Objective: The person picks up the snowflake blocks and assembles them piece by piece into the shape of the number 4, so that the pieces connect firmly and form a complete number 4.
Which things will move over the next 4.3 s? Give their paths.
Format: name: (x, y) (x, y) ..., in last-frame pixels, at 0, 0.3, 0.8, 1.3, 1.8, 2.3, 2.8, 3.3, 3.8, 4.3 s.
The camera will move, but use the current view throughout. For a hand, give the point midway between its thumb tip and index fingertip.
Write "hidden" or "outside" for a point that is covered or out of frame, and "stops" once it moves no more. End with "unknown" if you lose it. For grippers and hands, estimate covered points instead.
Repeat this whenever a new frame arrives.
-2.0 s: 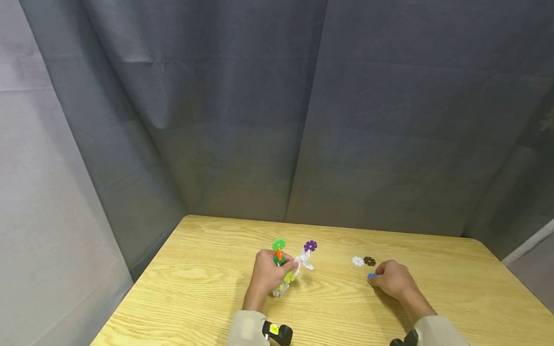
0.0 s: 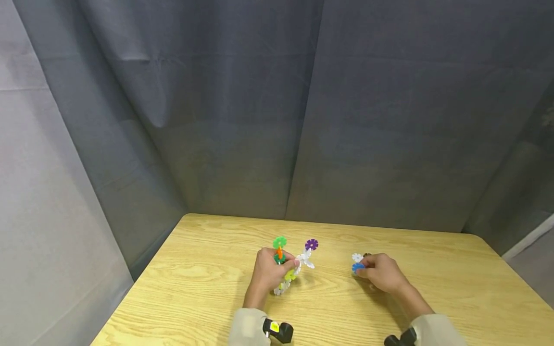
blue snowflake block: (358, 267) (349, 267) (340, 268) (331, 269) (325, 269) (321, 268) (321, 269) (321, 270) (319, 270) (318, 275)
right hand: (364, 271) (354, 269) (344, 269) (335, 269) (329, 269) (326, 269) (324, 269) (324, 270) (323, 271) (328, 270)

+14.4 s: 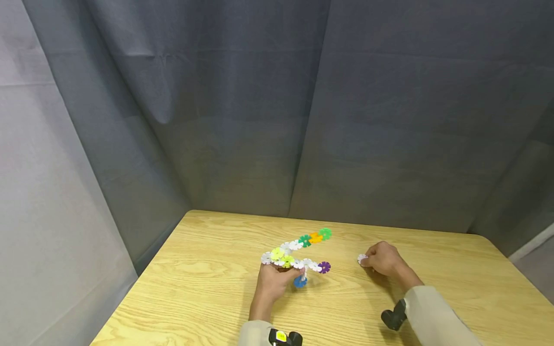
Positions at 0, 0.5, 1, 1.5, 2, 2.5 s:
white snowflake block: (363, 259) (358, 253) (349, 248) (342, 246) (333, 248) (323, 251)
right hand: (368, 261) (369, 254) (362, 250) (353, 249) (345, 250) (336, 253)

